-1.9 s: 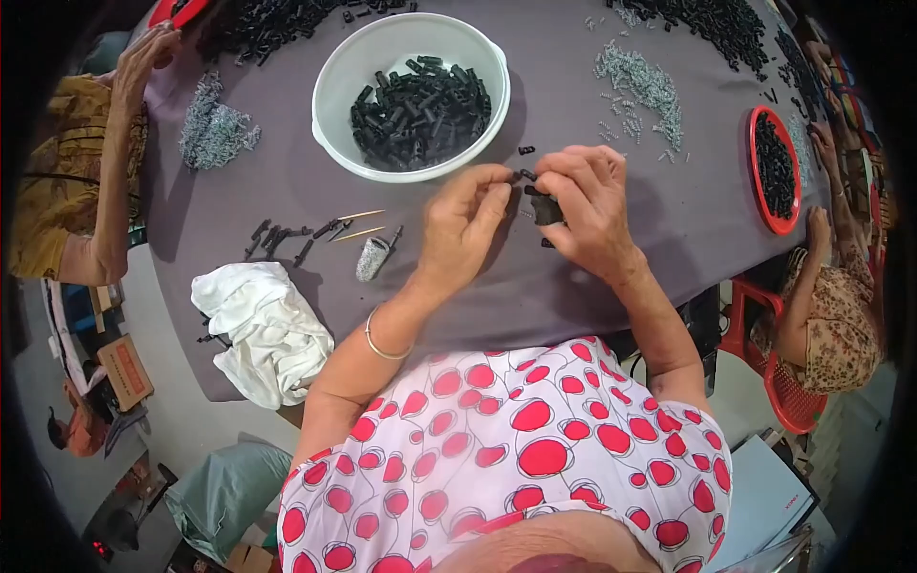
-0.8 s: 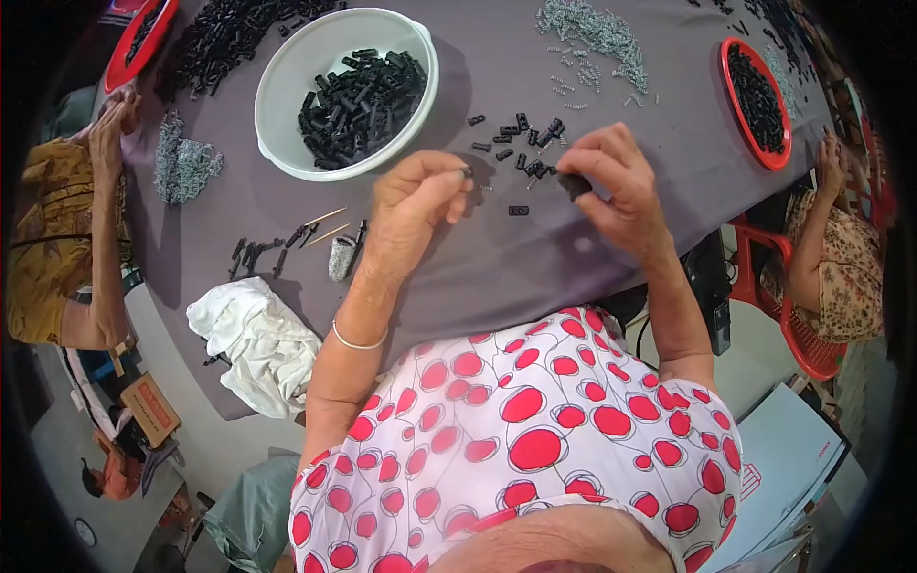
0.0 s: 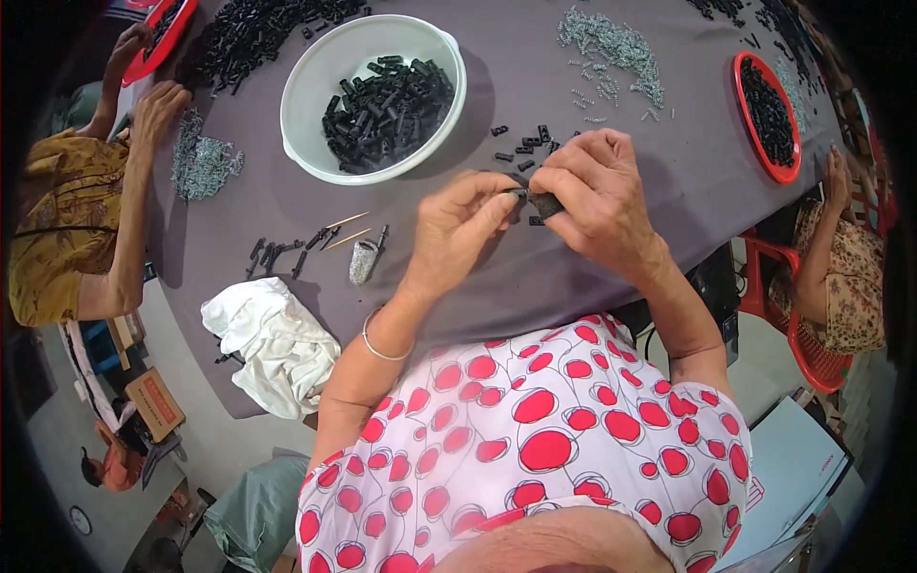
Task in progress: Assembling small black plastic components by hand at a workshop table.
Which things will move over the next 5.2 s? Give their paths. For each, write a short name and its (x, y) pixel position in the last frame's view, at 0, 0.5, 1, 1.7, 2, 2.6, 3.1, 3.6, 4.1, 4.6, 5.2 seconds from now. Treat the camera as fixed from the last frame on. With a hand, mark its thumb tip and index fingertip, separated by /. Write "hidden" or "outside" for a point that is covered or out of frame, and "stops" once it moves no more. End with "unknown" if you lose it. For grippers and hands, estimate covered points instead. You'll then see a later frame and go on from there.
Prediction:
dark stubby hand tool: (547, 205) (566, 204) (581, 216) (550, 186) (535, 173) (555, 191) (548, 199) (527, 203) (513, 219) (509, 234) (512, 229)
small black plastic component: (517, 193) (517, 192) (487, 172) (494, 171) (500, 173) (520, 187) (518, 192) (509, 184) (514, 191) (517, 198) (514, 207)
left hand: (508, 198)/(516, 187) (501, 198)/(517, 191) (469, 177)/(487, 171) (473, 177)/(491, 172) (481, 178)/(498, 173) (502, 195)/(513, 184) (508, 200)/(517, 189) (493, 190)/(505, 184) (494, 188)/(517, 190) (503, 200)/(517, 200) (486, 198)/(517, 209)
right hand: (554, 206)/(546, 185) (575, 208)/(558, 177) (582, 227)/(574, 200) (537, 179)/(523, 166) (541, 176)/(529, 161) (554, 197)/(542, 171) (550, 208)/(539, 183) (534, 209)/(524, 174) (522, 221)/(518, 173) (515, 226)/(519, 174) (520, 217)/(522, 194)

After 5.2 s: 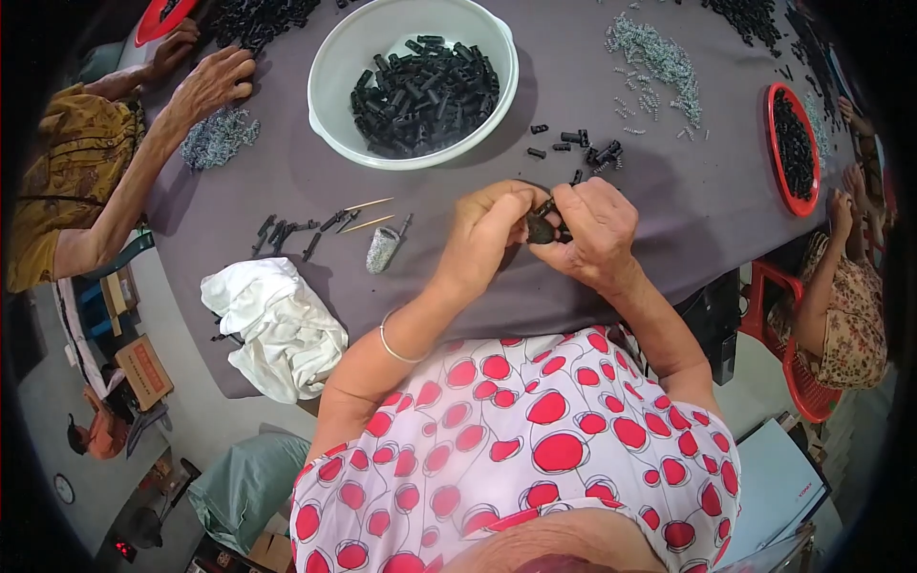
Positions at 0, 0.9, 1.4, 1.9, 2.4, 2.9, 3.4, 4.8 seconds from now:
dark stubby hand tool: (540, 229) (624, 165) (600, 176) (574, 160) (572, 220) (579, 268) (590, 164) (591, 234)
small black plastic component: hidden hidden hidden (542, 176) (557, 199) (561, 257) (537, 183) (563, 213)
left hand: (520, 195)/(549, 210) (491, 172)/(490, 151) (519, 187)/(524, 169) (525, 193)/(528, 180) (548, 208)/(549, 199) (557, 258)/(556, 253) (531, 191)/(534, 180) (550, 214)/(561, 207)
right hand: (549, 217)/(556, 196) (623, 175)/(623, 149) (598, 181)/(596, 159) (576, 168)/(573, 144) (581, 221)/(578, 191) (588, 270)/(580, 247) (591, 173)/(592, 157) (600, 234)/(589, 200)

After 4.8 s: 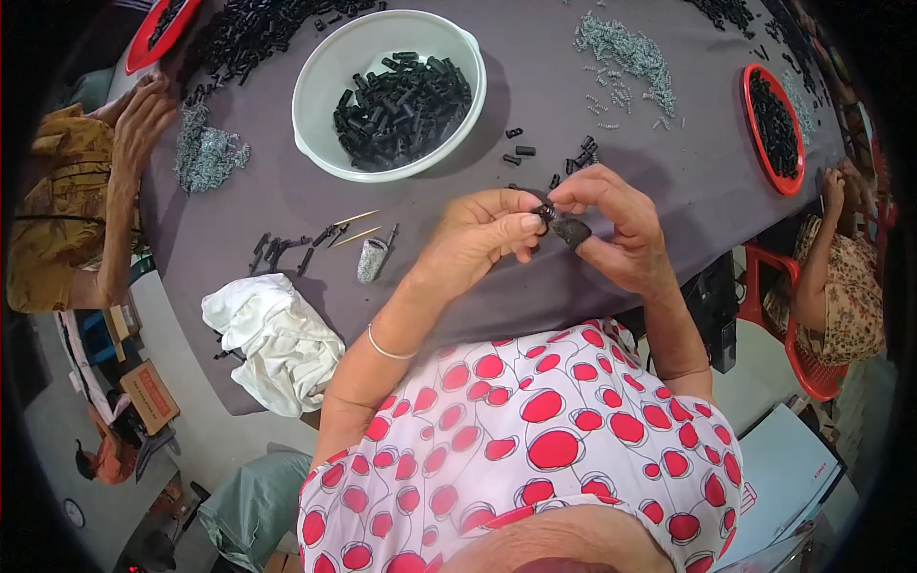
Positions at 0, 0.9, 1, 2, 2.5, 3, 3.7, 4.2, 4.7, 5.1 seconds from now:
dark stubby hand tool: (572, 231) (580, 236) (577, 247) (529, 171) (584, 207) (578, 218) (570, 215) (556, 210) (532, 231) (533, 236)
small black plastic component: (543, 213) (551, 219) (551, 228) (564, 262) (536, 200) (545, 205) (537, 204) (530, 199) (532, 198) (538, 208)
left hand: (530, 215)/(542, 208) (539, 223)/(544, 211) (542, 233)/(549, 223) (553, 265)/(559, 262) (525, 206)/(534, 202) (530, 210)/(537, 204) (531, 212)/(533, 209) (523, 206)/(526, 203) (515, 202)/(529, 200) (524, 208)/(536, 209)
right hand: (581, 231)/(566, 198) (588, 242)/(562, 199) (587, 253)/(559, 213) (536, 179)/(526, 155) (587, 218)/(572, 182) (583, 224)/(572, 196) (577, 221)/(564, 196) (562, 216)/(550, 192) (536, 234)/(540, 181) (533, 238)/(538, 189)

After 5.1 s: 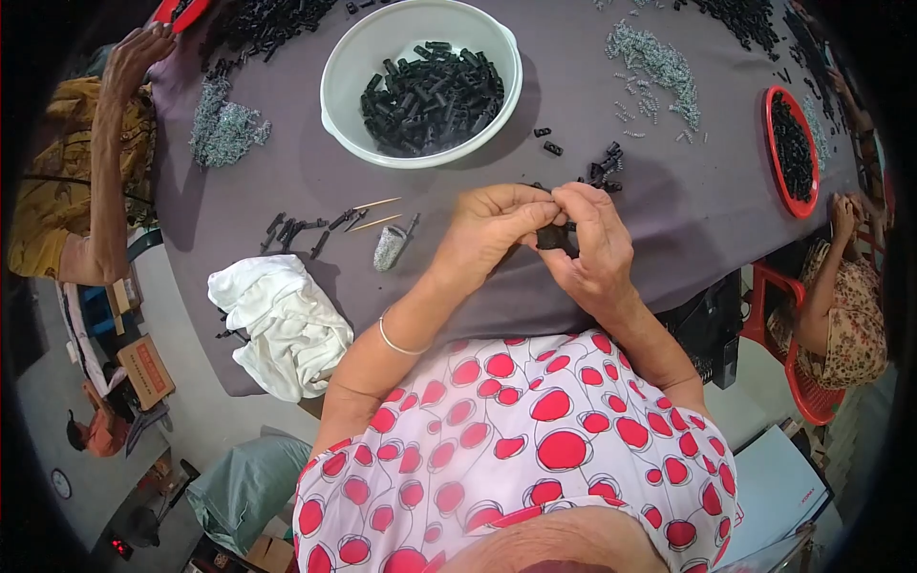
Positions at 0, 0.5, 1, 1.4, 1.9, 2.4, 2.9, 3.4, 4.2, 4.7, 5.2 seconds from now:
dark stubby hand tool: (552, 236) (538, 234) (545, 223) (552, 223) (612, 193) (557, 138) (584, 158) (567, 192) (554, 214) (577, 214) (646, 214)
small black plastic component: hidden hidden hidden hidden hidden (535, 189) (531, 189) (529, 179) (518, 172) (541, 195) (525, 182)
left hand: (545, 207)/(556, 210) (540, 201)/(549, 204) (523, 190)/(539, 201) (519, 182)/(536, 193) (553, 229)/(548, 217) (437, 128)/(428, 110) (519, 210)/(520, 191) (522, 192)/(519, 185) (509, 177)/(514, 173) (532, 200)/(536, 190) (517, 189)/(522, 180)
right hand: (551, 239)/(561, 190) (543, 242)/(552, 182) (542, 226)/(557, 188) (536, 222)/(561, 193) (608, 211)/(606, 176) (562, 143)/(553, 127) (586, 159)/(579, 138) (571, 197)/(567, 174) (558, 219)/(555, 201) (584, 218)/(580, 197) (645, 222)/(643, 201)

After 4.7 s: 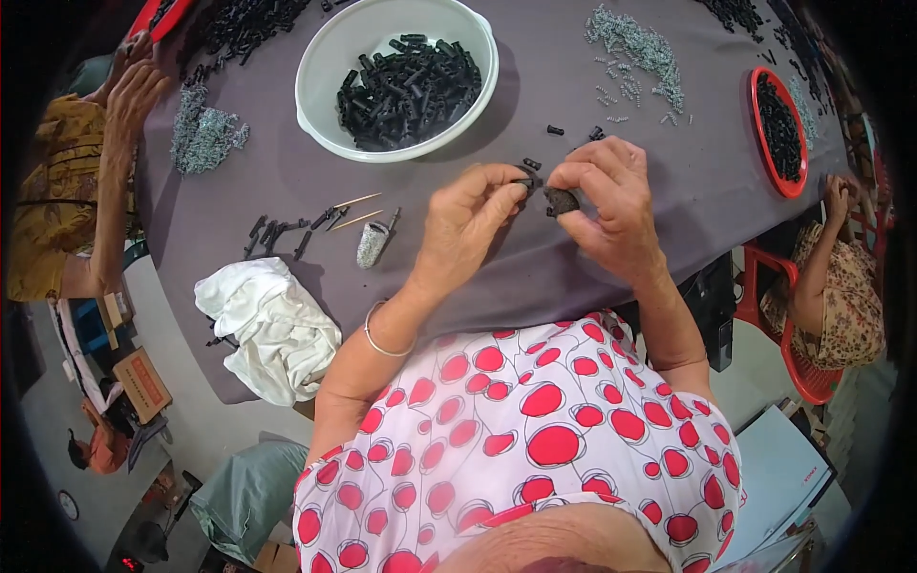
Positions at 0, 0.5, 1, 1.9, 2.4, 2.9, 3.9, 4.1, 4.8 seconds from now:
dark stubby hand tool: (562, 201) (633, 199) (600, 203) (584, 227) (575, 217) (561, 141) (579, 197) (571, 206) (565, 210)
small black plastic component: (524, 183) (508, 172) (520, 188) (544, 209) (545, 207) (545, 207) (538, 191) stops
left hand: (515, 188)/(519, 179) (499, 178)/(505, 169) (515, 196)/(518, 184) (535, 213)/(541, 204) (538, 214)/(543, 202) (528, 203)/(540, 203) (521, 193)/(535, 192) (520, 194)/(534, 192) (524, 200)/(535, 201)
right hand: (570, 205)/(564, 183) (633, 207)/(629, 185) (600, 209)/(598, 187) (588, 237)/(586, 216) (588, 227)/(580, 207) (573, 150)/(562, 127) (580, 203)/(566, 174) (577, 210)/(563, 185) (571, 211)/(557, 191)

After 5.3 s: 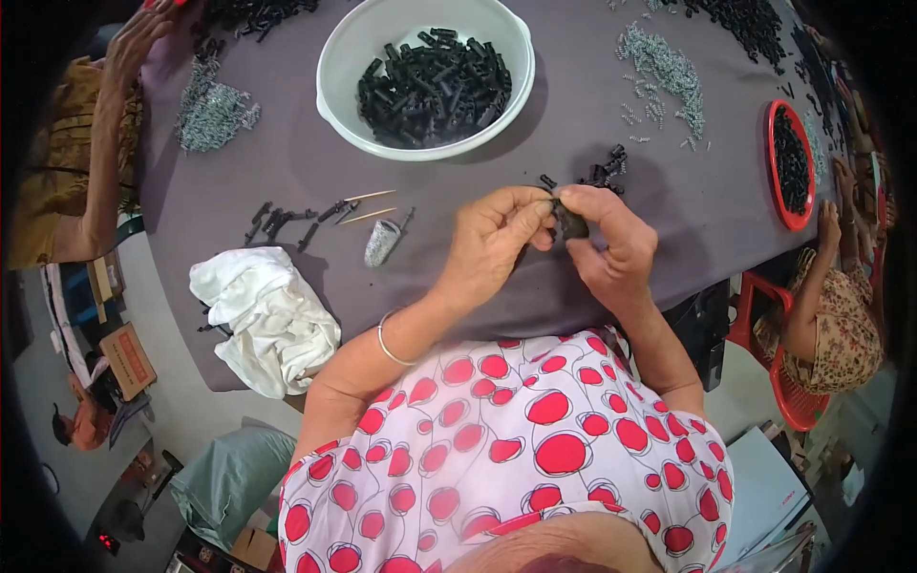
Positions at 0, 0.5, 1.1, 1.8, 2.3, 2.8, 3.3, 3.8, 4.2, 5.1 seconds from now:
dark stubby hand tool: (572, 225) (550, 234) (545, 255) (549, 245) (556, 251) (571, 251) (532, 97) (602, 203) (626, 190) (548, 128)
small black plastic component: (555, 205) (557, 211) (558, 221) (558, 223) (561, 229) (568, 222) hidden hidden hidden hidden
left hand: (543, 205)/(552, 208) (539, 205)/(560, 212) (550, 225)/(552, 226) (538, 211)/(550, 222) (538, 219)/(553, 230) (553, 222)/(559, 241) (554, 212)/(563, 226) (554, 243)/(557, 239) stops
right hand: (572, 231)/(569, 200) (548, 231)/(559, 191) (544, 254)/(563, 208) (545, 244)/(563, 208) (547, 245)/(567, 219) (556, 253)/(572, 206) (551, 101)/(521, 41) (606, 208)/(601, 173) (624, 198)/(622, 165) (555, 128)/(538, 102)

